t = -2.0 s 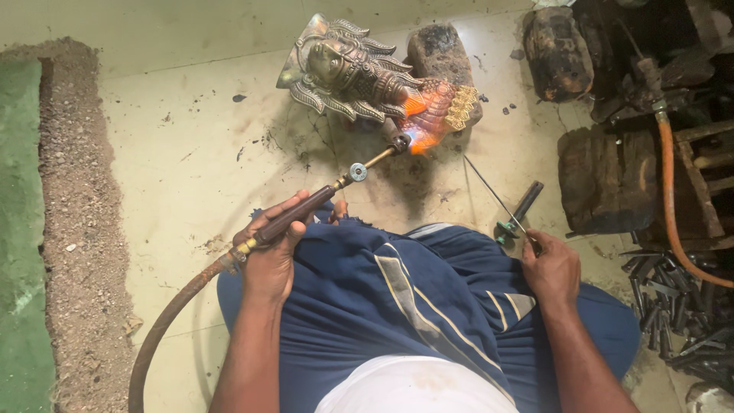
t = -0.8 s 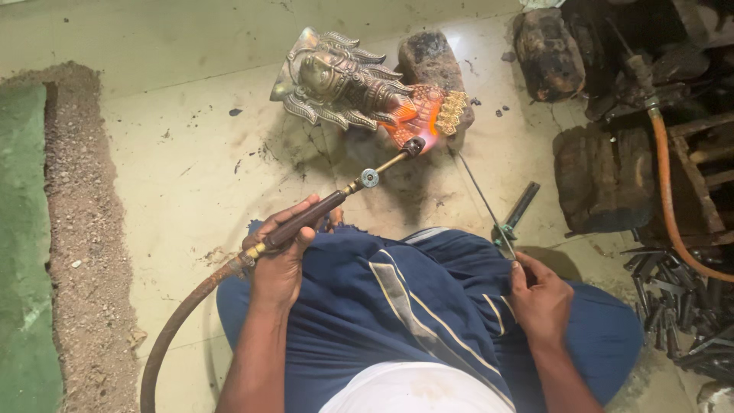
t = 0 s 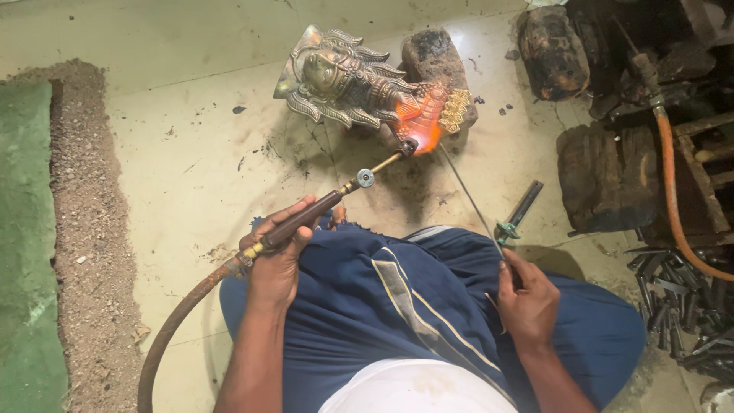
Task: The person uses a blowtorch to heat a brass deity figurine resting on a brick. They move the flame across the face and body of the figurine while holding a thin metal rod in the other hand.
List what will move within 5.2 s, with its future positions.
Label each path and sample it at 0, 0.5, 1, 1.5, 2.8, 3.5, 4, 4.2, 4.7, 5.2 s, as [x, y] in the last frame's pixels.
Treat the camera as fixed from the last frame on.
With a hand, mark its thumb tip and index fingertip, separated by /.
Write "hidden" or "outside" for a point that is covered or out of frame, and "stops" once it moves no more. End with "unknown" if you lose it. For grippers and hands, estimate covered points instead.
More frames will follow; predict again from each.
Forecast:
blowtorch with brown handle and hose: [326, 203] [331, 202] [352, 185] [363, 169] [360, 166] [369, 142] [352, 133] stops
thin metal rod with looped end: [474, 204] [464, 187] [494, 176] [594, 238] [596, 219] [578, 220] [560, 223] stops
left hand: [310, 229]/[305, 204] [313, 229]/[307, 205] [337, 209]/[334, 183] [341, 192]/[341, 171] [340, 189]/[337, 168] [351, 166]/[346, 140] [337, 157]/[328, 133] [333, 157]/[325, 133] stops
right hand: [504, 266]/[509, 250] [486, 230]/[487, 221] [521, 224]/[526, 212] [619, 284]/[624, 279] [621, 278]/[625, 275] [603, 277]/[607, 273] [583, 280]/[585, 274] stops

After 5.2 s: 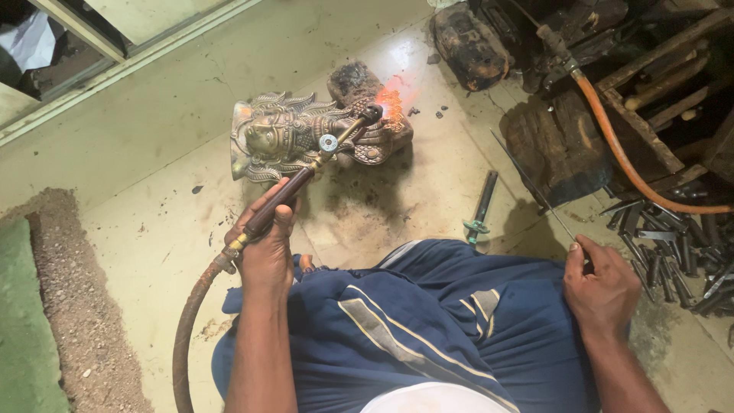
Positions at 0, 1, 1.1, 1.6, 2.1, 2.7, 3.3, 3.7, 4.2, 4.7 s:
blowtorch with brown handle and hose: [303, 177] [301, 201] [301, 205] [300, 210] [299, 205] [297, 201] [296, 199] [296, 199] [297, 198] [298, 205]
thin metal rod with looped end: [539, 195] [543, 194] [543, 194] [544, 194] [545, 192] [542, 191] [541, 191] [541, 192] [543, 193] [523, 203]
left hand: [288, 206]/[282, 188] [287, 230]/[280, 207] [286, 234]/[280, 209] [284, 240]/[278, 216] [283, 236]/[278, 214] [280, 233]/[274, 211] [279, 232]/[274, 209] [279, 232]/[274, 209] [280, 231]/[273, 208] [282, 237]/[274, 213]

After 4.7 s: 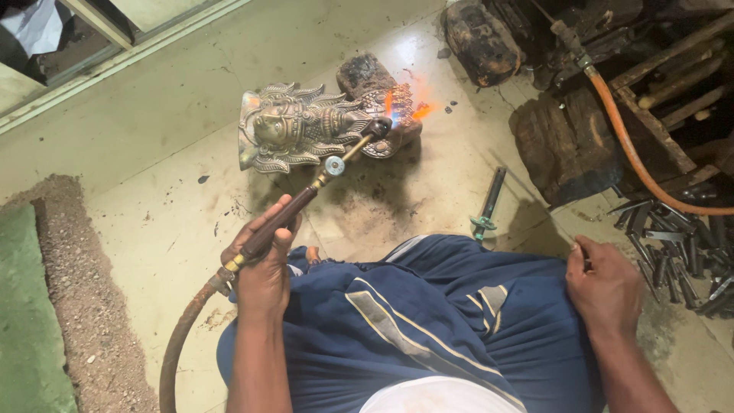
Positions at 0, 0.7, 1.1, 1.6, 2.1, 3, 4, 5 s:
blowtorch with brown handle and hose: [304, 198] [340, 209] [336, 211] [324, 204] [319, 190] [316, 186] [320, 177] [319, 176]
thin metal rod with looped end: [529, 200] [475, 227] stops
left hand: [288, 231]/[280, 207] [329, 239]/[321, 211] [322, 243]/[315, 216] [315, 232]/[306, 207] [308, 220]/[297, 197] [302, 216]/[294, 195] [307, 208]/[300, 185] [305, 208]/[299, 186]
right hand: [578, 247]/[580, 236] [379, 219]/[386, 176] [349, 188]/[354, 158] [337, 178]/[348, 147] [331, 161]/[342, 135] [338, 170]/[354, 130] [391, 304]/[388, 286] [393, 304]/[389, 286]

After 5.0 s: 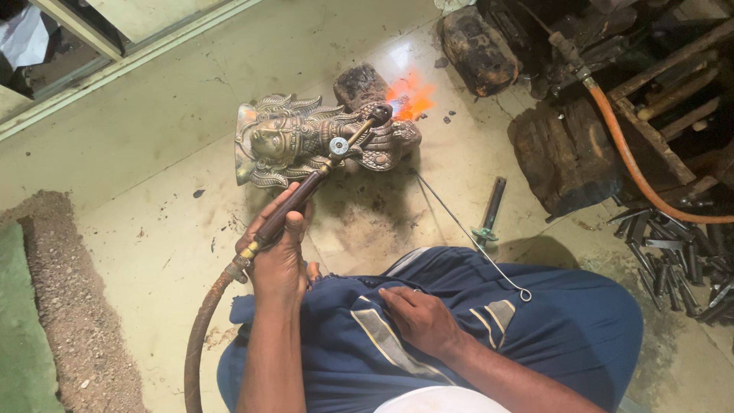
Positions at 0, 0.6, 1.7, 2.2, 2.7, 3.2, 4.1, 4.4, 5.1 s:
blowtorch with brown handle and hose: [311, 182] [312, 184] [308, 187] [299, 215] [301, 222] [306, 192] [296, 226] [294, 230] [301, 240]
left hand: [297, 215]/[291, 193] [300, 213]/[293, 192] [295, 218]/[289, 198] [282, 245]/[280, 223] [283, 252]/[281, 229] [287, 228]/[285, 206] [282, 257]/[276, 234] [282, 260]/[274, 236] [292, 270]/[280, 247]
right hand: [387, 309]/[382, 291] [389, 309]/[381, 292] [389, 307]/[382, 290] [391, 307]/[384, 289] [393, 302]/[386, 285] [395, 305]/[388, 287] [400, 301]/[391, 284] stops

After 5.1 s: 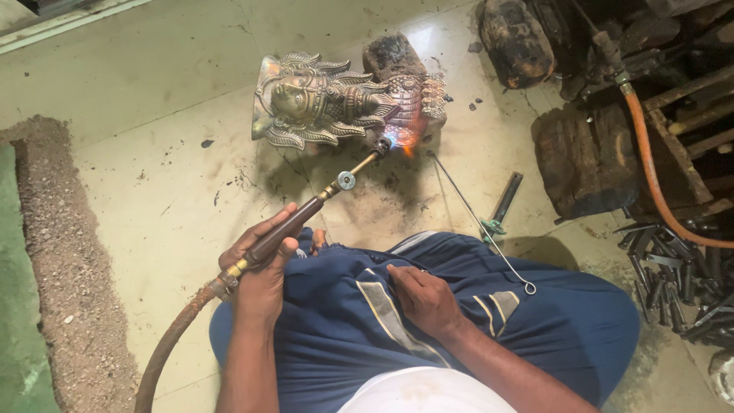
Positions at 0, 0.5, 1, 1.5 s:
right hand: [397, 281]/[389, 265] [397, 281]/[389, 264] [501, 253]/[510, 229] [490, 259]/[498, 239]

